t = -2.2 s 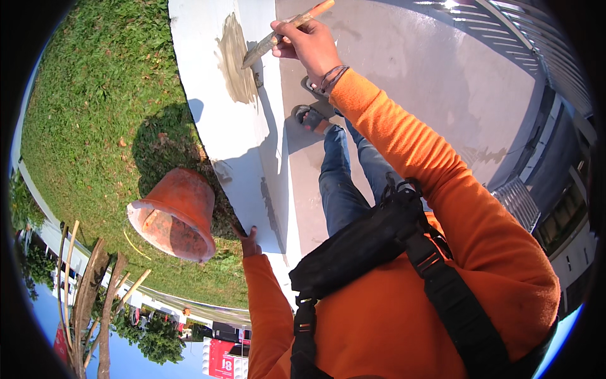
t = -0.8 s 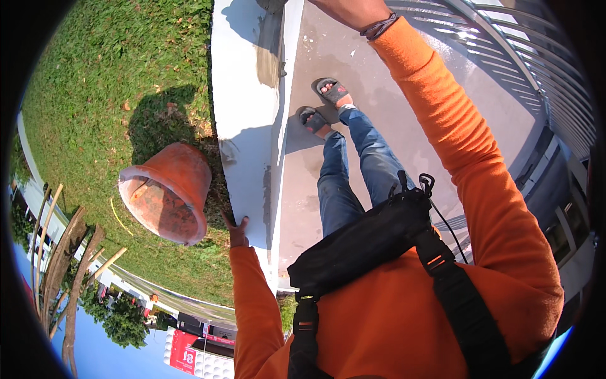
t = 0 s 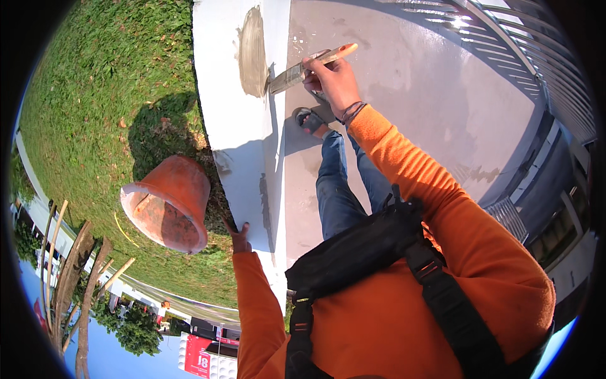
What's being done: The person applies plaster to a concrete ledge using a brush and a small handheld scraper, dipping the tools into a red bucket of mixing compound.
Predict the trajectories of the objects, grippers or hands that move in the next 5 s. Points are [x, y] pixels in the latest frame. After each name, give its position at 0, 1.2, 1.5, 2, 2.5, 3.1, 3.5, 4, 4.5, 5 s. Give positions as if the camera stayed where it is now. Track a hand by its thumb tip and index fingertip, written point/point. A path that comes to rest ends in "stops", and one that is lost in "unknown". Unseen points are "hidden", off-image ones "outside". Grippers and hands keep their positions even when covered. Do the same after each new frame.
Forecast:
red plastic bucket: [168, 206] [168, 206] [168, 206] [168, 206] [168, 206] [172, 200] [180, 205] [188, 244] [189, 253] [198, 257]
paintbrush with orange-tipped handle: [305, 69] [316, 24] [298, 25] [273, 50] [268, 53] [332, 51] [282, 188] [280, 228] [277, 226] [279, 191]
flat metal scraper: hidden hidden hidden hidden hidden [199, 205] [196, 215] [207, 254] [209, 260] [211, 263]
left hand: [249, 224]/[222, 216] [249, 222]/[222, 215] [249, 223]/[223, 216] [249, 222]/[223, 215] [249, 223]/[224, 215] [202, 242]/[206, 231] [191, 234]/[185, 224] [206, 270]/[203, 265] [207, 277]/[207, 267] [247, 288]/[246, 281]
right hand: [306, 61]/[303, 64] [327, 16]/[322, 20] [310, 14]/[308, 19] [268, 52]/[278, 38] [264, 56]/[270, 40] [342, 47]/[339, 42] [283, 195]/[286, 179] [282, 233]/[281, 224] [279, 229]/[276, 221] [282, 190]/[266, 191]

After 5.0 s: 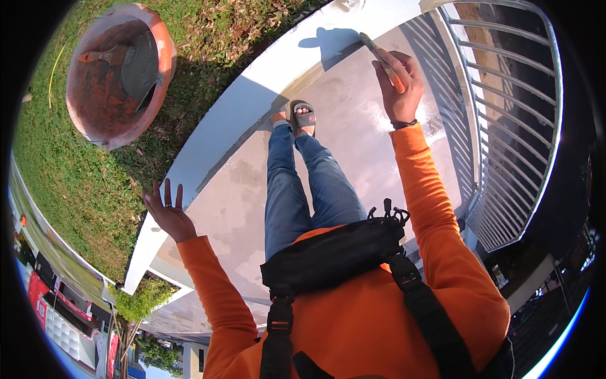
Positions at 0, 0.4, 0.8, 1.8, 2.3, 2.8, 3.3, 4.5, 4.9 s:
paintbrush with orange-tipped handle: [383, 62] [314, 114] [250, 164] [206, 212] [265, 147] [335, 87] [298, 105] [267, 196] [275, 214]
left hand: [147, 196]/[143, 189] [199, 235]/[203, 225] [216, 251]/[220, 245] [218, 248]/[222, 242] [221, 250]/[225, 245] [235, 251]/[238, 245] [241, 249]/[242, 244] [95, 154]/[104, 126] [100, 118]/[107, 107]
right hand: [377, 65]/[380, 50] [315, 122]/[309, 107] [260, 170]/[242, 161] [212, 216]/[201, 211] [260, 153]/[271, 141] [338, 87]/[343, 81] [298, 108]/[306, 99] [278, 207]/[280, 194] [285, 229]/[292, 215]

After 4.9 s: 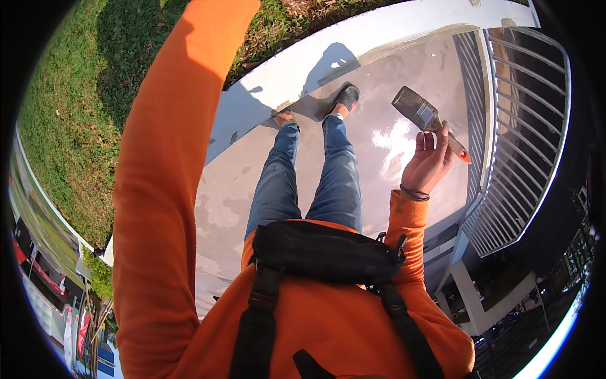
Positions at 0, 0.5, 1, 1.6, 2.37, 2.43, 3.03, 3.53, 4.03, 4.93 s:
red plastic bucket: hidden [157, 75] [122, 109] [122, 106] [129, 90] stops
paintbrush with orange-tipped handle: [429, 121] [306, 115] [288, 120] [306, 113] [278, 95] [241, 97] [103, 81] [123, 79] [111, 91] [111, 91]
flat metal scraper: hidden [177, 72] [153, 104] [158, 99] [164, 93] [164, 93] [164, 93] [164, 93] [164, 93] [137, 91]
left hand: outside [120, 109]/[117, 104] [114, 153]/[114, 146] [110, 141]/[114, 145] [186, 162]/[153, 158] [194, 161]/[159, 155] [197, 164]/[162, 151] stops
right hand: [447, 133]/[445, 124] [312, 122]/[316, 110] [295, 124]/[297, 115] [308, 115]/[310, 106] [308, 92]/[319, 77] [275, 86]/[289, 67] [115, 76]/[115, 60] [138, 68]/[142, 53] [163, 83]/[154, 84] [146, 84]/[140, 84]

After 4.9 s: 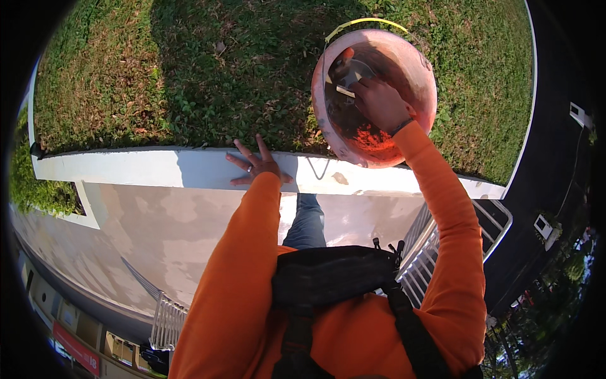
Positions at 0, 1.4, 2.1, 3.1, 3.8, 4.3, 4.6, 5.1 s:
flat metal scraper: [347, 92] [363, 113] [420, 152] [357, 217] [340, 199] [337, 191] [331, 189] [334, 196]
left hand: [293, 178]/[255, 136] [292, 177]/[254, 136] [288, 177]/[252, 134] [276, 164]/[242, 118] [275, 165]/[238, 117] [267, 151]/[238, 126] [263, 147]/[242, 134] [265, 151]/[230, 117]
right hand: [359, 101]/[352, 91] [378, 113]/[376, 104] [435, 156]/[438, 149] [355, 229]/[360, 229] [326, 203]/[345, 205] [322, 189]/[341, 195] [321, 186]/[337, 190] [328, 202]/[329, 201]

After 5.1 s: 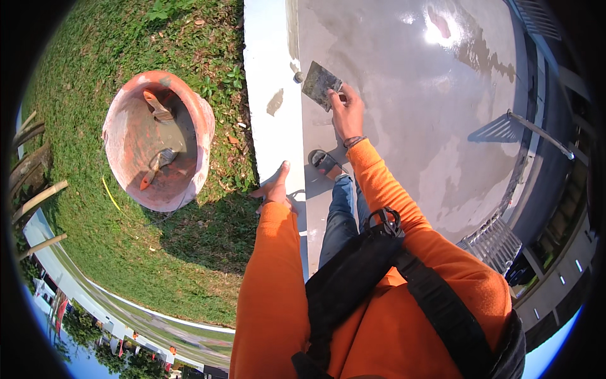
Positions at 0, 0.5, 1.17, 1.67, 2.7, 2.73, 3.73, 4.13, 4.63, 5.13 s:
flat metal scraper: [321, 85] [318, 95] [311, 83] [313, 113] [322, 61] [325, 64] [312, 96] [312, 69] [314, 85] [306, 113]
left hand: [284, 165]/[262, 192] [285, 166]/[261, 198] [278, 168]/[254, 196] [282, 166]/[259, 191] [283, 166]/[253, 194] [283, 166]/[253, 194] [280, 165]/[273, 182] [280, 162]/[256, 193] [279, 162]/[257, 196] [281, 166]/[266, 183]
right hand: [330, 94]/[332, 88] [331, 108]/[324, 95] [318, 100]/[317, 80] [319, 116]/[321, 106] [335, 58]/[332, 56] [337, 61]/[333, 59] [318, 89]/[316, 87] [325, 82]/[323, 71] [323, 100]/[321, 85] [312, 125]/[311, 108]

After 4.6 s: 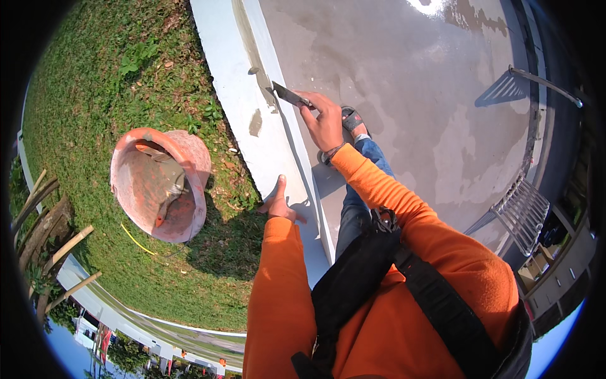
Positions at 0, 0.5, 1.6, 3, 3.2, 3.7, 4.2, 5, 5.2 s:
flat metal scraper: [291, 96] [290, 124] [258, 81] [301, 106] [270, 106] [299, 108] [300, 112] [287, 81] [288, 79]
left hand: [280, 174]/[269, 207] [283, 176]/[276, 193] [288, 179]/[260, 209] [284, 173]/[283, 186] [284, 172]/[279, 188] [281, 174]/[283, 185] [280, 173]/[274, 190] [280, 173]/[282, 184] [281, 174]/[284, 184]
right hand: [304, 107]/[298, 94] [300, 135]/[294, 118] [274, 84]/[259, 81] [315, 117]/[305, 106] [291, 116]/[276, 111] [310, 106]/[307, 101] [305, 99]/[305, 97] [299, 77]/[304, 70] [299, 82]/[304, 73]

